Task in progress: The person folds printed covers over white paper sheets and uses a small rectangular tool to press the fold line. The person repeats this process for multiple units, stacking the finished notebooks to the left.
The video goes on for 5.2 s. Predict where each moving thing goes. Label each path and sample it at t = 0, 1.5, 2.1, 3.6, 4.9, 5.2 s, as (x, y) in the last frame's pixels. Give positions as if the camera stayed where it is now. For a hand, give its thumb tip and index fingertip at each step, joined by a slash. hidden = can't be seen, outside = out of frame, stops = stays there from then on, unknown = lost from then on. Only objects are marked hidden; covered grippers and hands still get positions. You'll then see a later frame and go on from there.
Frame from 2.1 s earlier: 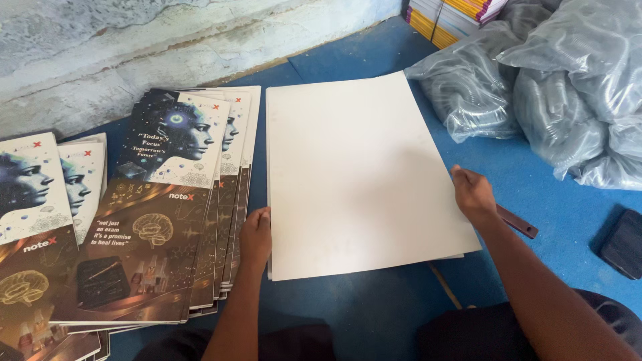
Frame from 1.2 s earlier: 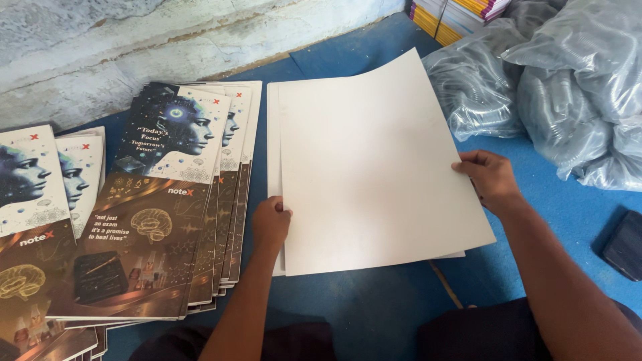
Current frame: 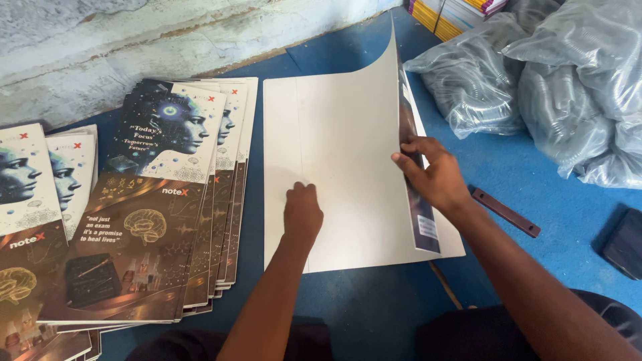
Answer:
printed notebook cover sheet: (376, 165) (348, 149) (344, 148) (338, 158) stops
left hand: (308, 205)/(311, 203) (318, 169)/(317, 176) (314, 172)/(309, 177) (303, 187)/(296, 179) (298, 184)/(300, 171) (299, 185)/(301, 171)
right hand: (395, 158)/(404, 149) (327, 194)/(326, 178) (351, 157)/(365, 125) (338, 170)/(355, 135) stops

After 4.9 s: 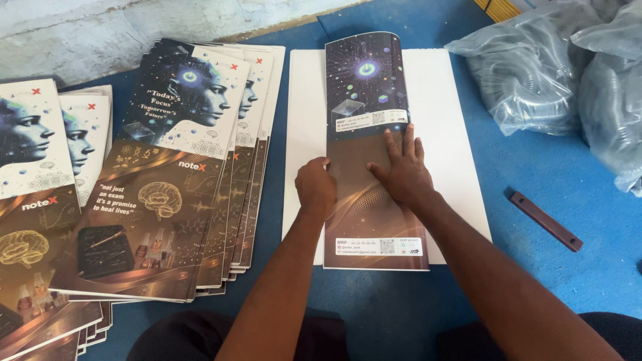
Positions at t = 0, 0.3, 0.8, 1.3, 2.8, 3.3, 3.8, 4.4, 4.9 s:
dark brown rectangular creasing tool: (545, 221) (545, 221) (545, 221) (545, 221) (545, 221) (545, 221) (544, 220) (542, 220) (537, 208)
left hand: (324, 174)/(326, 159) (324, 175)/(327, 160) (322, 175)/(326, 161) (323, 174)/(327, 161) (353, 184)/(346, 155) (386, 183)/(359, 155) (366, 190)/(352, 150) stops
right hand: (367, 166)/(388, 130) (367, 166)/(388, 130) (368, 166)/(390, 130) (368, 166)/(390, 130) (369, 171)/(395, 140) (376, 165)/(395, 140) (457, 162)/(456, 146) (526, 206)/(526, 186) (531, 214)/(531, 202)

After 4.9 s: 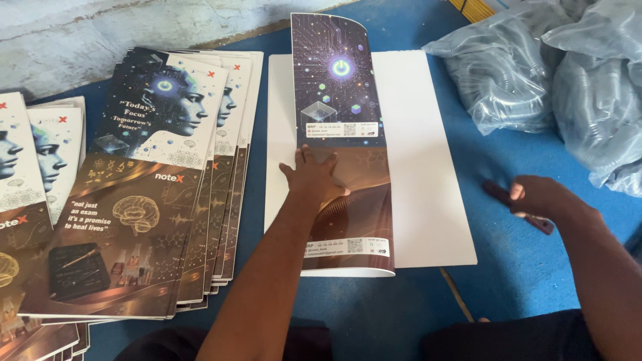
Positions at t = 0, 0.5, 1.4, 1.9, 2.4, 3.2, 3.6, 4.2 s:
dark brown rectangular creasing tool: (518, 207) (412, 169) (385, 159) (380, 133) (376, 110) (373, 73) (373, 63) (373, 72)
right hand: (513, 212)/(512, 201) (418, 177)/(403, 155) (405, 168)/(377, 160) (397, 143)/(376, 136) (395, 120)/(376, 111) (381, 82)/(376, 78) (376, 70)/(377, 71) (390, 82)/(376, 73)

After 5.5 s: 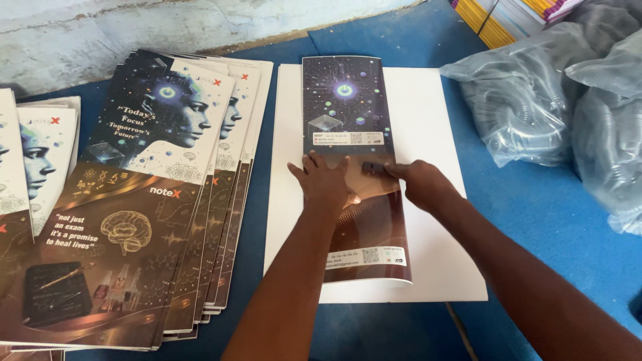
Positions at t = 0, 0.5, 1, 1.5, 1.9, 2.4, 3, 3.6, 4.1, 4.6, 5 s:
printed notebook cover sheet: (350, 160) (350, 161) (352, 161) (351, 163) (348, 163) (346, 165) (346, 173) (345, 177) (345, 176) (345, 178) (350, 181)
dark brown rectangular creasing tool: (391, 170) (395, 201) (397, 235) (399, 274) (400, 284) (400, 289) (476, 232) (505, 247) stops
left hand: (357, 202)/(345, 158) (355, 201)/(345, 158) (356, 203)/(345, 157) (354, 205)/(344, 157) (352, 206)/(342, 160) (349, 209)/(340, 181) (344, 219)/(336, 191) (342, 224)/(335, 195) (343, 223)/(335, 194) (343, 219)/(336, 196) (408, 213)/(350, 186)
right hand: (409, 177)/(387, 164) (418, 211)/(388, 191) (425, 246)/(391, 224) (430, 280)/(395, 262) (432, 290)/(396, 274) (425, 291)/(393, 277) (489, 252)/(474, 227) (501, 248)/(500, 243) (408, 245)/(418, 225) (395, 245)/(402, 223) (398, 236)/(379, 219)

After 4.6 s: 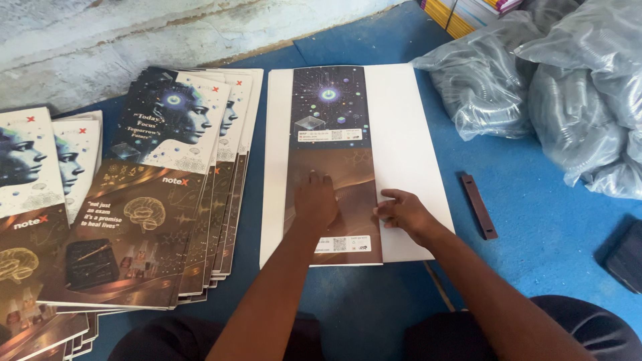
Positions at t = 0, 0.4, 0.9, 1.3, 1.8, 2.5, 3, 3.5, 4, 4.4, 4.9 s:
printed notebook cover sheet: (331, 157) (329, 152) (310, 144) (273, 142) (213, 148) (158, 160) (164, 165) (154, 166) stops
left hand: (333, 194)/(325, 175) (380, 176)/(333, 161) (337, 157)/(327, 162) (262, 148)/(251, 139) (177, 155)/(177, 142) (106, 183)/(116, 169) (145, 213)/(125, 182) (146, 213)/(125, 195) (189, 187)/(193, 174) (248, 196)/(250, 188) (277, 219)/(260, 203)
right hand: (377, 210)/(385, 194) (370, 193)/(358, 185) (372, 205)/(361, 183) (362, 216)/(363, 193) (359, 219)/(363, 194) (358, 219)/(365, 194) (358, 218)/(366, 192) (357, 219)/(364, 193) (359, 218)/(365, 193) (368, 211)/(374, 186) (402, 204)/(414, 183)

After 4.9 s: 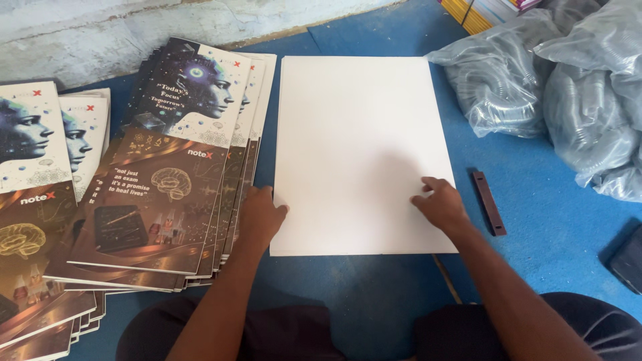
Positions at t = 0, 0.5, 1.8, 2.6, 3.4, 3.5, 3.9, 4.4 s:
printed notebook cover sheet: (361, 149) (362, 149) (368, 149) (390, 152) (393, 151) (394, 151) (400, 137) (383, 126)
left hand: (286, 209)/(269, 192) (281, 206)/(267, 192) (279, 193)/(273, 176) (312, 199)/(305, 180) (328, 197)/(323, 179) (329, 196)/(324, 178) (326, 194)/(323, 180) (333, 193)/(338, 176)
right hand: (412, 200)/(424, 180) (436, 198)/(457, 199) (460, 170)/(463, 160) (453, 146)/(451, 136) (397, 172)/(416, 142) (393, 175)/(416, 141) (365, 190)/(389, 144) (341, 198)/(357, 151)

